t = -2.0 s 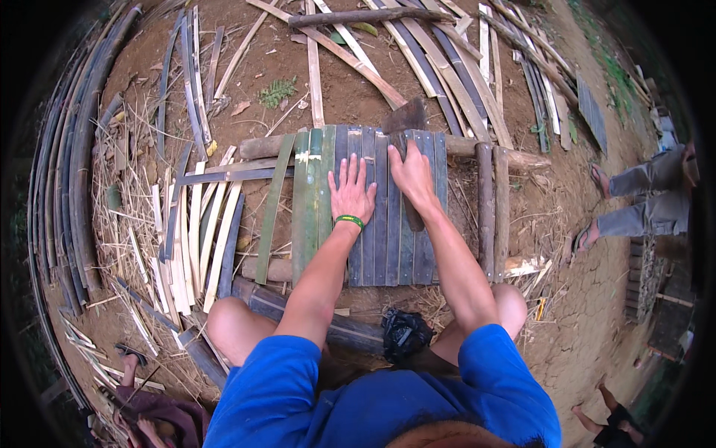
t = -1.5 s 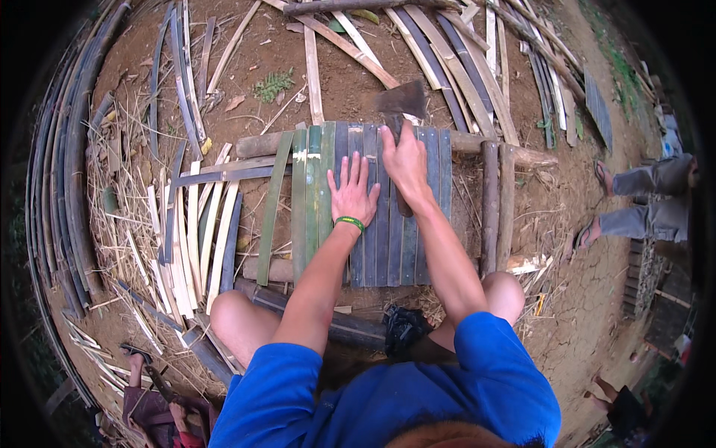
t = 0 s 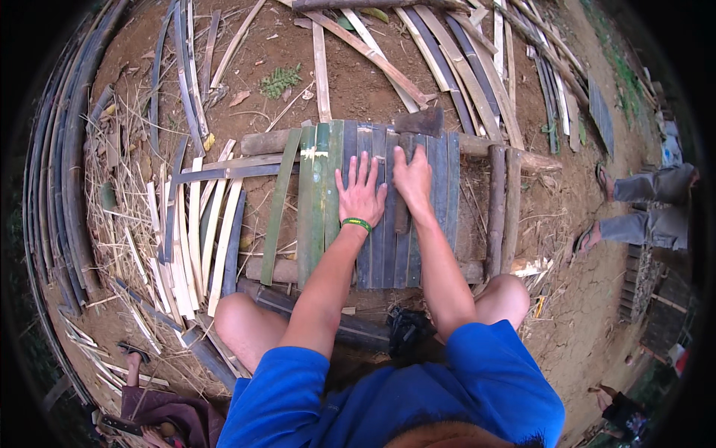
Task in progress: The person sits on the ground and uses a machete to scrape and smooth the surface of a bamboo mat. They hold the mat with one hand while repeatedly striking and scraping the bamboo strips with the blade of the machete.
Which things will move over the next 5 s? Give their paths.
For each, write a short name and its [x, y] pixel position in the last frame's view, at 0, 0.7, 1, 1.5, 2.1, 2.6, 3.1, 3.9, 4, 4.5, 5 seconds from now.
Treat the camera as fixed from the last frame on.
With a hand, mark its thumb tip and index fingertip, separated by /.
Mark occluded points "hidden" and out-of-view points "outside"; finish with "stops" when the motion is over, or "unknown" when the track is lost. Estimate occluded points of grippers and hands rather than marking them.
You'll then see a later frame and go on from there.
hatchet with wooden handle: [408, 153] [432, 166] [432, 166] [431, 164] [432, 164] [433, 163] [403, 130] [418, 148] [424, 149] [399, 144] [395, 133]
left hand: [384, 186]/[374, 157] [371, 126]/[368, 118] [366, 112]/[362, 106] [371, 117]/[370, 110] [380, 123]/[379, 117] [384, 127]/[381, 121] [381, 127]/[378, 123] [377, 127]/[372, 112] [388, 147]/[375, 123] unknown
right hand: [398, 148]/[409, 149] [422, 154]/[428, 160] [423, 154]/[431, 157] [420, 153]/[426, 158] [422, 155]/[429, 157] [422, 154]/[428, 158] [393, 139]/[410, 129] [408, 156]/[425, 148] [414, 155]/[431, 147] [392, 140]/[409, 133] [396, 144]/[405, 129]

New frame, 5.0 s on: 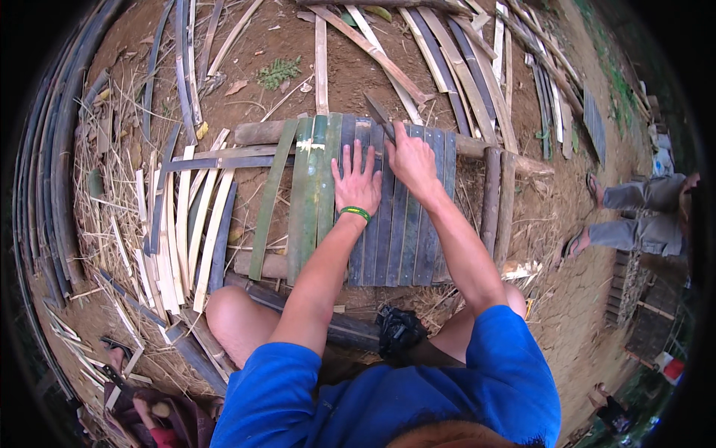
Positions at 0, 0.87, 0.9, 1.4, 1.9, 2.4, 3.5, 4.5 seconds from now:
hatchet with wooden handle: [388, 130] [406, 134] [407, 137] [392, 154] [395, 150] [417, 138] [405, 148] [390, 126]
right hand: [389, 141]/[398, 126] [390, 138]/[404, 131] [391, 138]/[405, 131] [386, 140]/[388, 146] [386, 137]/[385, 143] [406, 130]/[414, 130] [392, 141]/[407, 135] [385, 129]/[399, 124]

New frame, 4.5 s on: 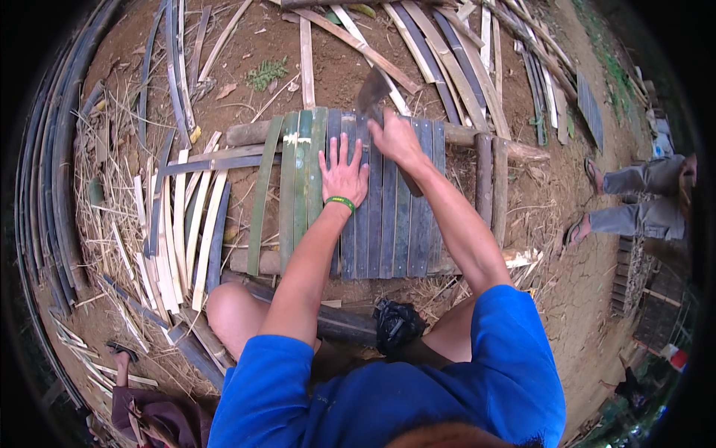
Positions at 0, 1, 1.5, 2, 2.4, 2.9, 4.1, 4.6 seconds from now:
hatchet with wooden handle: [378, 119] [522, 260] [537, 279] [528, 272] [521, 262] [465, 213] [443, 188] [414, 132]
small metal nail: hidden hidden hidden hidden hidden [425, 217] [341, 109] [347, 112]
right hand: [373, 123]/[387, 117] [513, 256]/[506, 247] [534, 270]/[528, 262] [524, 258]/[516, 256] [516, 250]/[509, 246] [441, 232]/[449, 202] [424, 202]/[430, 189] [401, 140]/[413, 128]

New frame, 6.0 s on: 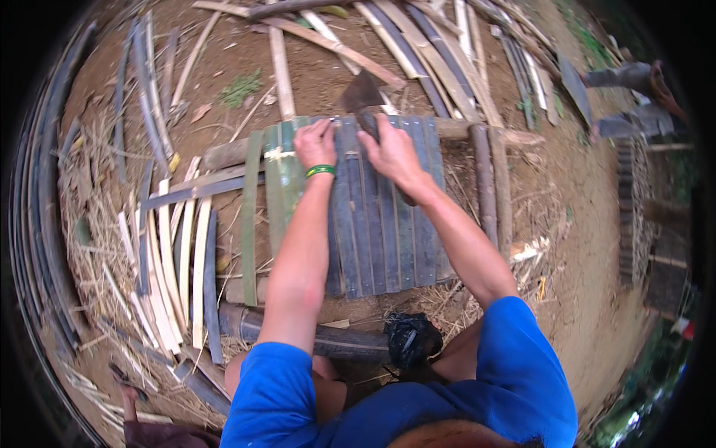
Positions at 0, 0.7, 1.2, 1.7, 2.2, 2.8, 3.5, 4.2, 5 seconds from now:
hatchet with wooden handle: [370, 123] [365, 135] [369, 136] [363, 128] [352, 126] [365, 128] [364, 94] [353, 111] [371, 134]
right hand: [361, 133]/[374, 123] [357, 144]/[371, 134] [361, 143]/[374, 139] [356, 139]/[370, 131] [348, 139]/[362, 127] [357, 135]/[372, 129] [349, 110]/[364, 99] [349, 118]/[359, 107] [346, 136]/[360, 131]

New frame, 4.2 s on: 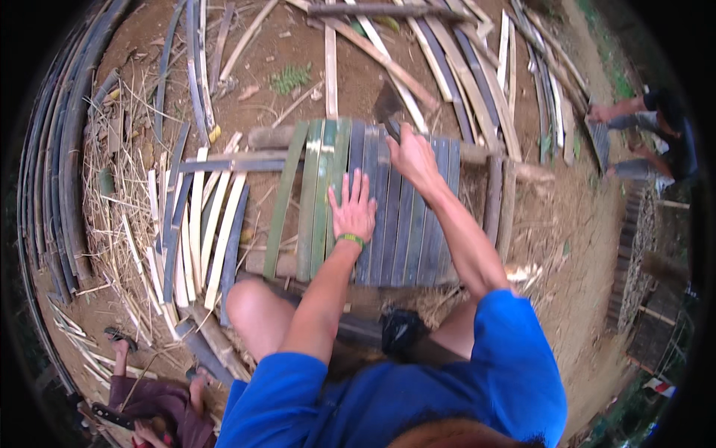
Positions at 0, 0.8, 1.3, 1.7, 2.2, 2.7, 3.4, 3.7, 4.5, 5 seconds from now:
hatchet with wooden handle: [393, 125] [403, 147] [404, 163] [402, 139] [395, 139] [406, 127] [512, 314] [519, 322] [508, 299] [490, 274]
right hand: [389, 131]/[399, 123] [382, 145]/[394, 142] [393, 166]/[408, 162] [391, 147]/[406, 144] [381, 148]/[397, 144] [390, 132]/[401, 141] [516, 302]/[505, 300] [522, 311]/[511, 306] [504, 293]/[493, 288] [460, 288]/[475, 270]

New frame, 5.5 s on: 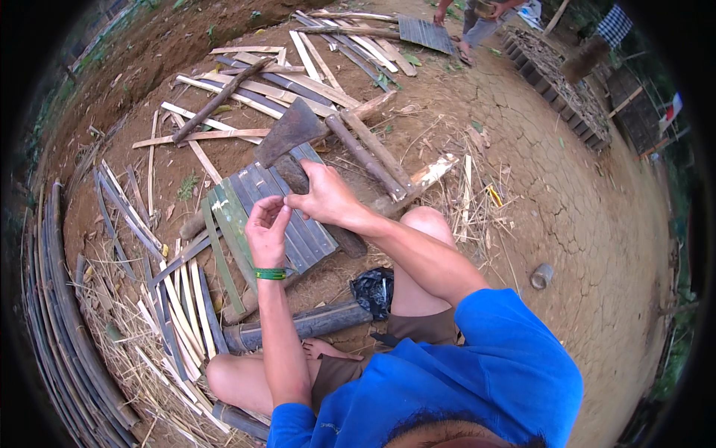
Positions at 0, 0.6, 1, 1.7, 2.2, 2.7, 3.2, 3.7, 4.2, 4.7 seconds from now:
hatchet with wooden handle: [298, 170] [299, 181] [307, 177] [298, 177] [302, 173] [301, 168] [316, 174] [319, 173] [320, 170] [317, 165]
green bamboo slat: [239, 213] [239, 213] [261, 238] [260, 242] [261, 244] [242, 217] [242, 217] [242, 217] [242, 217] [253, 237]
left hand: [287, 205]/[282, 197] [223, 198]/[220, 197] [229, 178]/[226, 178] [233, 175]/[230, 174] [234, 172]/[232, 174] [253, 221]/[252, 224] [268, 237]/[264, 237] [252, 221]/[249, 221] [238, 185]/[233, 183] [238, 176]/[234, 175]
right hand: [289, 197]/[296, 181] [280, 202]/[290, 189] [295, 200]/[301, 190] [289, 202]/[297, 192] [292, 193]/[302, 187] [287, 187]/[296, 179] [294, 188]/[304, 182] [298, 187]/[307, 182] [305, 188]/[313, 182] [307, 187]/[311, 180]

